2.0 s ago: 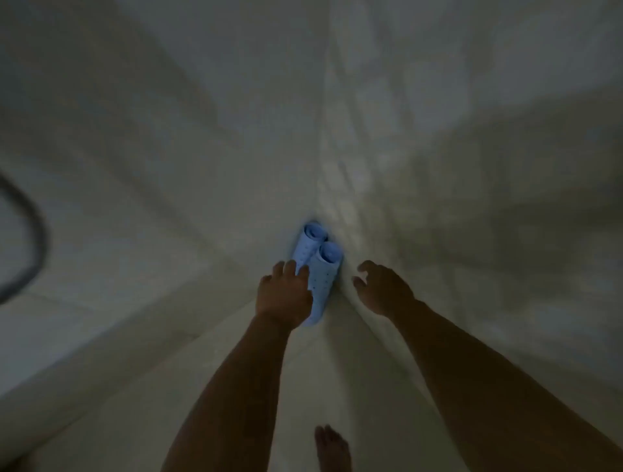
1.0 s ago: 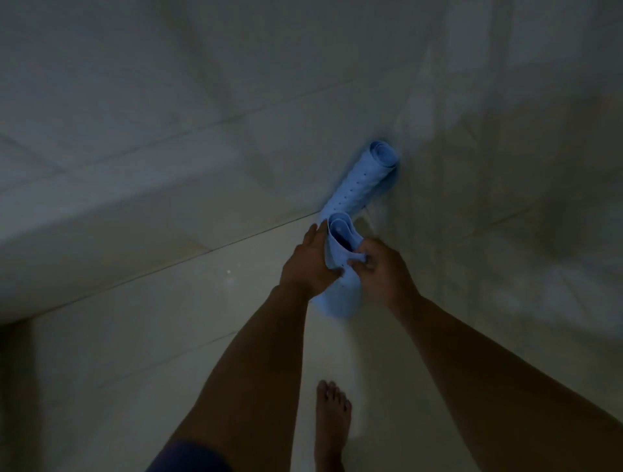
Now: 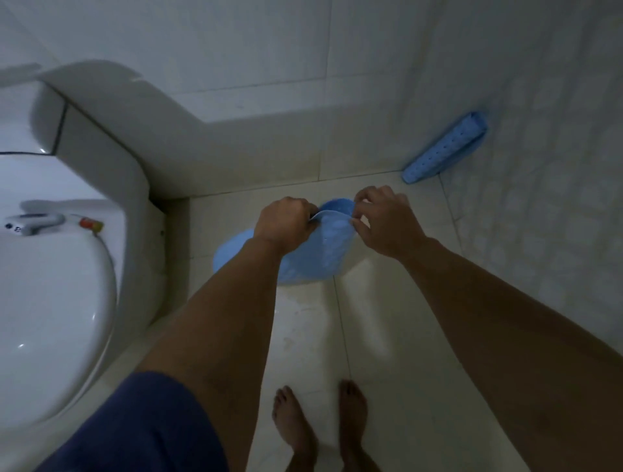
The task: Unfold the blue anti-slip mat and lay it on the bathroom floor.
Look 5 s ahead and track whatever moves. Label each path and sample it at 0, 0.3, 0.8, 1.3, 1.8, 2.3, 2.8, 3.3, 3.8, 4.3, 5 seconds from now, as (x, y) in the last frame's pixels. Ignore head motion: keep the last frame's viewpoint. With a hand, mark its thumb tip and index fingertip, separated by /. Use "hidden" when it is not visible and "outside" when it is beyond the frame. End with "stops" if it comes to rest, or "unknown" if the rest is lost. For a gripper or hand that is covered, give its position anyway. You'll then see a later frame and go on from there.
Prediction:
blue anti-slip bath mat: (304, 251) (321, 253) (316, 237) (326, 281) (319, 276) stops
left hand: (318, 216)/(315, 216) (331, 205)/(327, 204) (304, 204)/(296, 209) (274, 243)/(253, 246) (292, 260)/(271, 246) (297, 268)/(276, 251) (286, 261)/(268, 246) (278, 254)/(264, 241) (277, 254)/(265, 242) (267, 260)/(263, 250) (262, 261)/(256, 251)
right hand: (355, 222)/(360, 221) (361, 241)/(369, 219) (419, 262)/(421, 263) (400, 260)/(423, 260) (341, 251)/(353, 237) (330, 258)/(349, 244) (316, 257)/(330, 243) (293, 253)/(300, 237) (289, 256)/(296, 242) (274, 255)/(278, 240) (273, 257)/(278, 242)

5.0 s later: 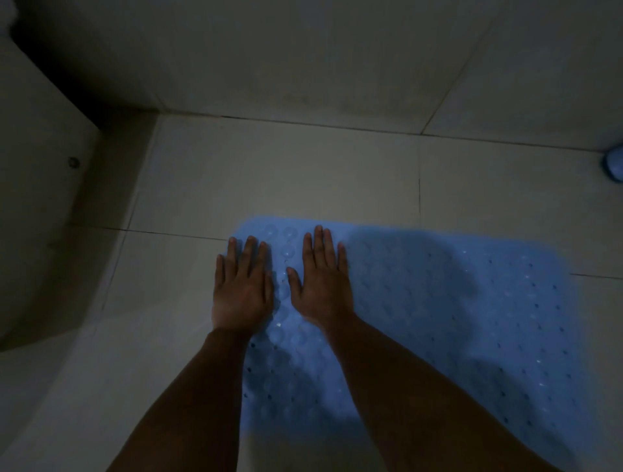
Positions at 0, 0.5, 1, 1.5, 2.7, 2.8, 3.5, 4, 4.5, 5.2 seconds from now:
left hand: (267, 273)/(259, 246) (340, 269)/(332, 241) (393, 272)/(372, 237) (394, 268)/(374, 234) (383, 278)/(369, 248) (383, 280)/(368, 250) (490, 288)/(463, 250) (486, 278)/(466, 249) (478, 277)/(473, 248) (491, 290)/(480, 262)
right hand: (294, 268)/(312, 237) (390, 240)/(386, 224) (427, 261)/(424, 243) (434, 271)/(433, 254) (394, 273)/(404, 245) (413, 259)/(414, 233) (538, 286)/(530, 271) (529, 284)/(533, 263) (488, 283)/(508, 255) (509, 267)/(509, 253)

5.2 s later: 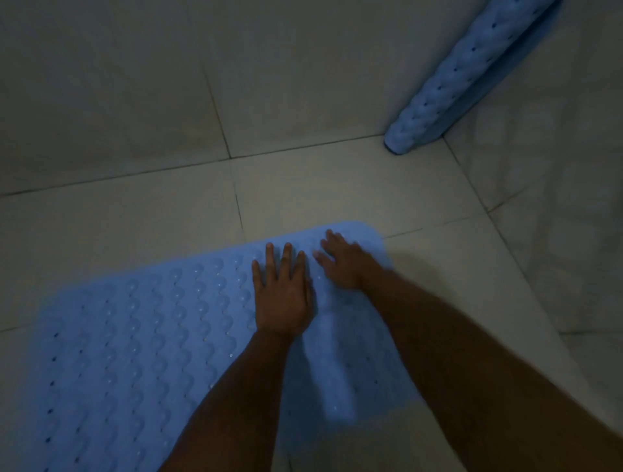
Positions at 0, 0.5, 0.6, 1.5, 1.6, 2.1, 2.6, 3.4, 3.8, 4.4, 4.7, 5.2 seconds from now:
left hand: (305, 278)/(296, 256) (380, 268)/(369, 241) (378, 268)/(368, 243) (332, 279)/(323, 258) (326, 284)/(316, 259) (315, 278)/(309, 255) (335, 280)/(321, 255) (354, 282)/(334, 255) (271, 299)/(265, 279) (261, 298)/(253, 272) (260, 313)/(251, 287) (316, 306)/(291, 274)
right hand: (316, 252)/(324, 239) (401, 241)/(396, 240) (405, 246)/(402, 241) (343, 280)/(349, 257) (337, 289)/(348, 261) (335, 291)/(351, 259) (352, 241)/(356, 254) (367, 275)/(364, 270) (289, 305)/(302, 276) (285, 312)/(303, 273) (275, 300)/(300, 268) (322, 269)/(326, 253)

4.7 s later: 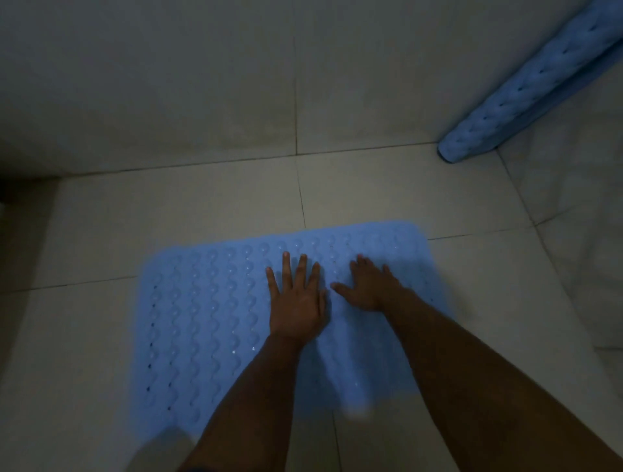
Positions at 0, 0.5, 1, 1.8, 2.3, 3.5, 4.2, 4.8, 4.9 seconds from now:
left hand: (322, 290)/(313, 268) (366, 292)/(344, 262) (364, 288)/(344, 260) (289, 295)/(282, 271) (276, 302)/(267, 278) (279, 282)/(276, 261) (224, 307)/(216, 282) (214, 314)/(206, 288) (223, 311)/(216, 287)
right hand: (333, 282)/(353, 257) (374, 261)/(378, 247) (372, 267)/(377, 251) (301, 297)/(318, 268) (296, 291)/(317, 263) (312, 260)/(317, 249) (252, 305)/(264, 276) (248, 278)/(263, 269) (259, 270)/(268, 263)

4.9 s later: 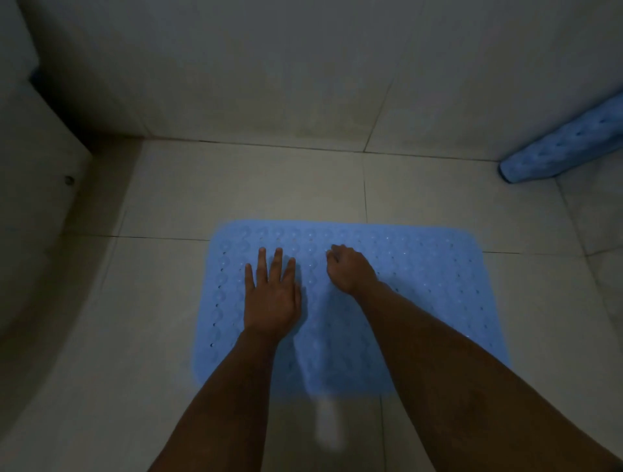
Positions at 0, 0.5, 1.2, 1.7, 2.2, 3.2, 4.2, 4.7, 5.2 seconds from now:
left hand: (296, 283)/(287, 261) (329, 286)/(311, 254) (303, 264)/(294, 253) (248, 289)/(241, 267) (237, 301)/(232, 279) (290, 285)/(269, 254) (187, 307)/(177, 290) (171, 303)/(161, 289) (262, 305)/(241, 275)
right hand: (329, 252)/(334, 248) (342, 258)/(343, 248) (325, 256)/(329, 247) (261, 292)/(282, 258) (258, 295)/(280, 258) (297, 246)/(302, 226) (209, 295)/(221, 260) (203, 284)/(220, 258) (261, 265)/(264, 256)

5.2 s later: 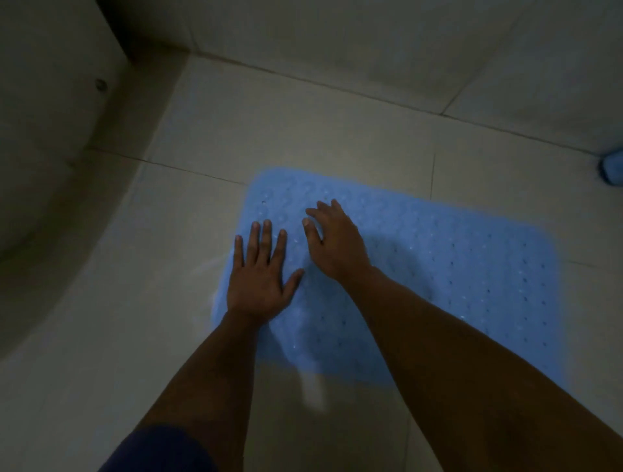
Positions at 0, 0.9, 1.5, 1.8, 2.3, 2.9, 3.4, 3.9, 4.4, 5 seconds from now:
left hand: (297, 270)/(279, 231) (287, 277)/(281, 255) (283, 267)/(277, 241) (276, 284)/(272, 255) (396, 302)/(382, 264) (410, 314)/(387, 261) (385, 292)/(377, 268) (386, 292)/(381, 265) (456, 311)/(446, 276) (484, 325)/(472, 285)
right hand: (307, 224)/(309, 214) (311, 283)/(323, 257) (300, 288)/(324, 255) (307, 276)/(317, 261) (429, 269)/(424, 264) (437, 293)/(440, 270) (401, 303)/(416, 275) (398, 303)/(415, 274) (518, 286)/(505, 277) (523, 307)/(521, 301)

